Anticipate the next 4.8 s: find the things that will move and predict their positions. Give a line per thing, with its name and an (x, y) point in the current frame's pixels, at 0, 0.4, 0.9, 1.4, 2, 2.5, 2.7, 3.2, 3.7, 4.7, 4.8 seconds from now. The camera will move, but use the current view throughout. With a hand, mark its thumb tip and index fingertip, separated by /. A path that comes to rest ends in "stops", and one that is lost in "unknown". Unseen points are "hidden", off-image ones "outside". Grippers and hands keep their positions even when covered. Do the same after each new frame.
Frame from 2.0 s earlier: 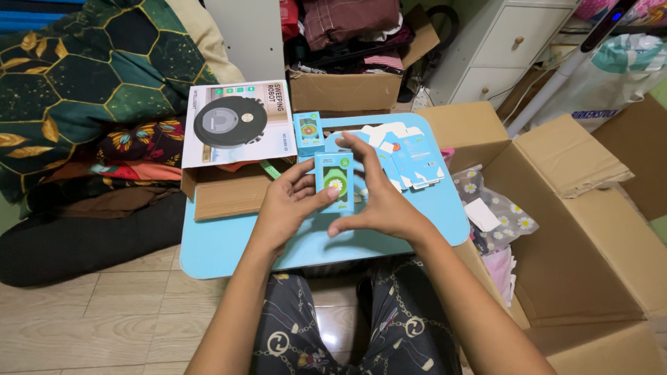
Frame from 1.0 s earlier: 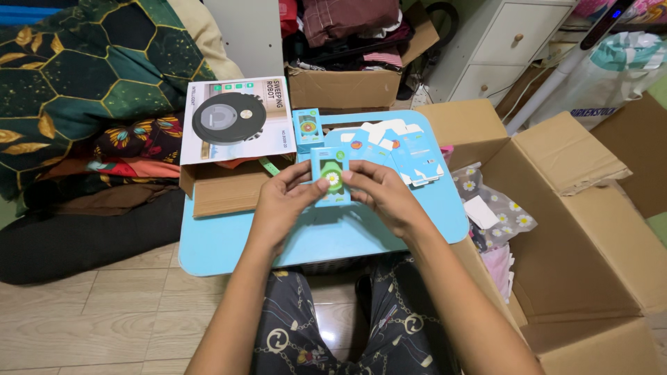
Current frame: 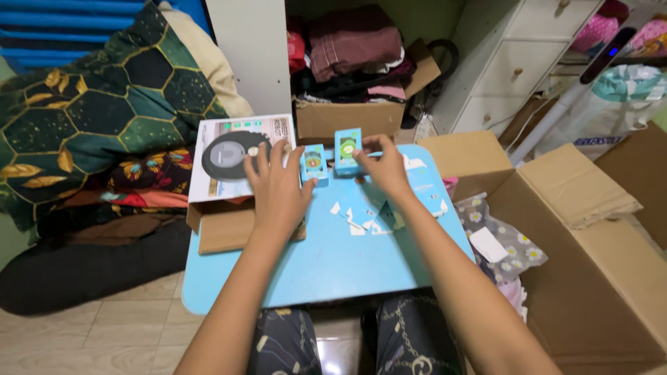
small blue box with green spinner: (348, 150) (337, 157) stops
blue folding carton with window: (360, 205) (360, 205) (360, 205) (368, 210) (359, 207) (335, 212) (340, 204) (325, 219) (327, 225) (349, 224) (349, 225)
left hand: (314, 181)/(300, 147) (314, 182)/(305, 149) (329, 190)/(323, 164) (364, 233)/(342, 194) (338, 211)/(331, 195) (296, 205)/(292, 184) (354, 252)/(303, 176) (349, 232)/(322, 179) (349, 240)/(331, 191) (356, 238)/(334, 180) (356, 238)/(333, 180)
right hand: (355, 153)/(364, 145) (340, 165)/(352, 155) (367, 192)/(377, 168) (377, 227)/(386, 182) (376, 205)/(376, 204) (365, 217)/(373, 196) (364, 216)/(364, 210) (335, 252)/(336, 183) (339, 259)/(339, 191) (371, 211)/(370, 207) (370, 211)/(370, 208)

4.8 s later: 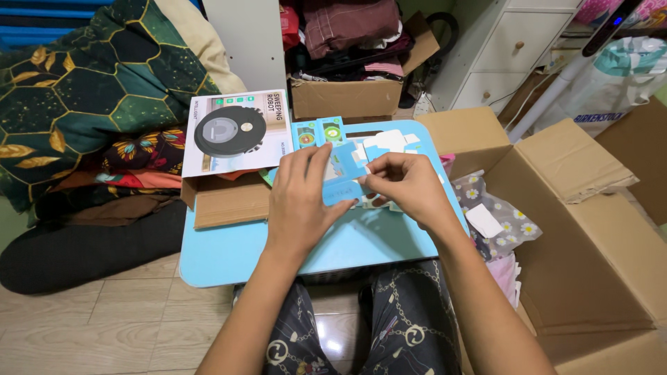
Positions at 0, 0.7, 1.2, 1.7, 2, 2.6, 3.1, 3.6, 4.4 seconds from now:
blue folding carton with window: (340, 176) (345, 180) (332, 173) (325, 175) (325, 175) (328, 170) (320, 159) (317, 163) (314, 174)
left hand: (350, 205)/(327, 145) (352, 211)/(337, 156) (352, 195)/(318, 149) (346, 175)/(327, 161) (341, 173)/(332, 162) (327, 171)/(325, 154) (312, 153)/(297, 144) (312, 151)/(318, 145) (305, 155)/(320, 146)
right hand: (364, 178)/(365, 175) (364, 177)/(362, 176) (350, 188)/(346, 165) (339, 208)/(343, 165) (336, 201)/(343, 161) (345, 183)/(343, 161) (335, 186)/(337, 200) (341, 184)/(326, 195) (338, 185)/(328, 200)

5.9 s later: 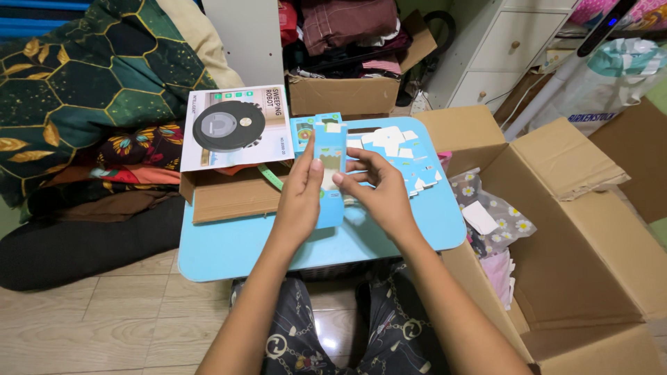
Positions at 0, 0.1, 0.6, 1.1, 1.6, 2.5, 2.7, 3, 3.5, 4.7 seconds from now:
blue folding carton with window: (329, 175) (332, 175) (338, 182) (343, 186) (332, 180) (338, 189) (320, 173) (324, 178) (329, 180) (342, 192)
left hand: (319, 160)/(313, 133) (323, 165)/(314, 135) (330, 173)/(315, 142) (336, 179)/(321, 147) (321, 172)/(309, 145) (330, 184)/(315, 151) (307, 167)/(290, 143) (313, 175)/(291, 143) (328, 191)/(302, 141) (339, 200)/(335, 175)
right hand: (337, 179)/(345, 152) (342, 179)/(346, 155) (353, 172)/(345, 165) (353, 161)/(350, 171) (343, 177)/(337, 166) (348, 162)/(340, 164) (337, 193)/(336, 170) (340, 191)/(341, 171) (345, 172)/(347, 144) (366, 182)/(356, 173)

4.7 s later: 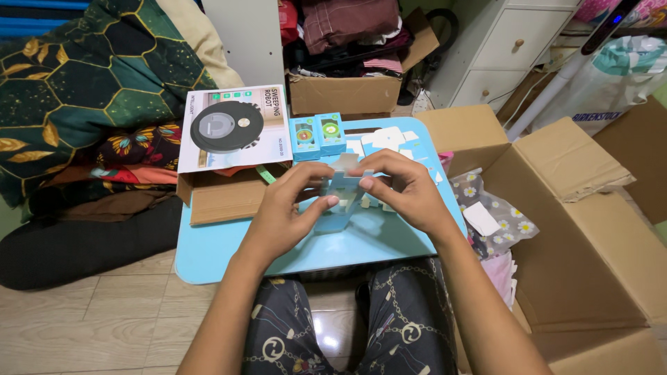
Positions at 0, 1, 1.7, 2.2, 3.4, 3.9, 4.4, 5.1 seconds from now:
left hand: (336, 202)/(332, 176) (337, 199)/(330, 163) (341, 210)/(351, 169) (343, 210)/(330, 170) (340, 187)/(336, 181) (339, 187)/(327, 154) (342, 190)/(330, 157) (343, 192)/(340, 165)
right hand: (363, 183)/(354, 174) (362, 174)/(360, 176) (360, 200)/(355, 174) (363, 182)/(372, 167) (355, 186)/(358, 179) (361, 181)/(371, 158) (360, 194)/(363, 170) (361, 192)/(363, 162)

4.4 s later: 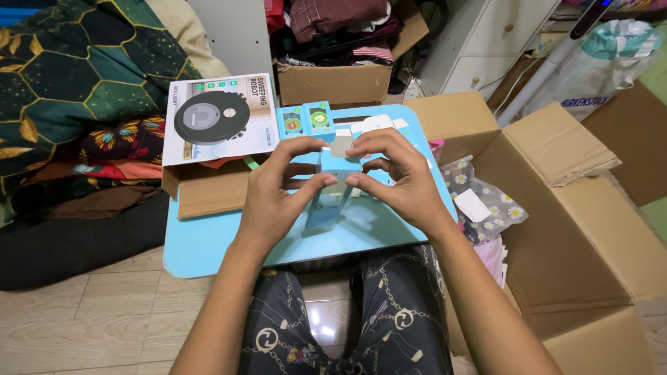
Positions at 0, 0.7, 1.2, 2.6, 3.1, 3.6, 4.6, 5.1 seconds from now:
blue folding carton with window: (332, 185) (334, 188) (326, 190) (321, 137) (301, 152) (300, 157) (326, 150) (320, 156)
left hand: (332, 177)/(319, 143) (333, 180)/(330, 151) (321, 174)/(319, 153) (335, 153)/(321, 120) (316, 165)/(308, 134) (314, 165)/(305, 123) (334, 177)/(330, 121) (348, 191)/(331, 130)
right hand: (351, 181)/(353, 157) (352, 179)/(353, 147) (337, 178)/(325, 146) (333, 154)/(326, 125) (323, 153)/(330, 129) (334, 136)/(325, 125) (331, 142)/(331, 122) (332, 154)/(333, 136)

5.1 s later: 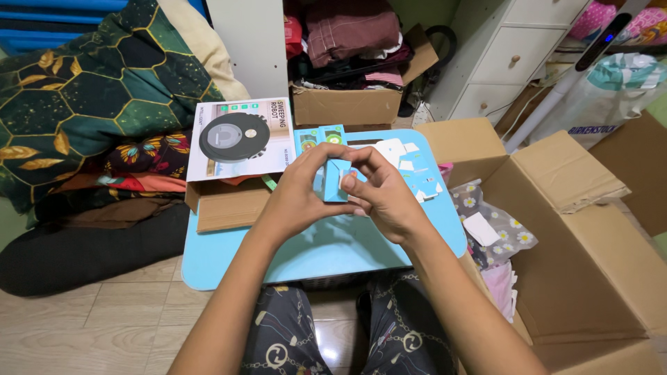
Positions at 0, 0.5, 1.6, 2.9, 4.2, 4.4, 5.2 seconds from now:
blue folding carton with window: (336, 180) (336, 186) (332, 187) (323, 190) (336, 177) (335, 173) (336, 181)
left hand: (362, 214)/(347, 157) (354, 209)/(345, 161) (345, 201)/(339, 165) (338, 188)/(334, 167) (350, 189)/(320, 153) (337, 187)/(323, 146) (356, 197)/(326, 161)
right hand: (347, 178)/(348, 161) (340, 181)/(350, 164) (342, 184)/(342, 178) (343, 182)/(348, 168) (337, 189)/(346, 174) (331, 193)/(340, 171) (326, 205)/(335, 167)

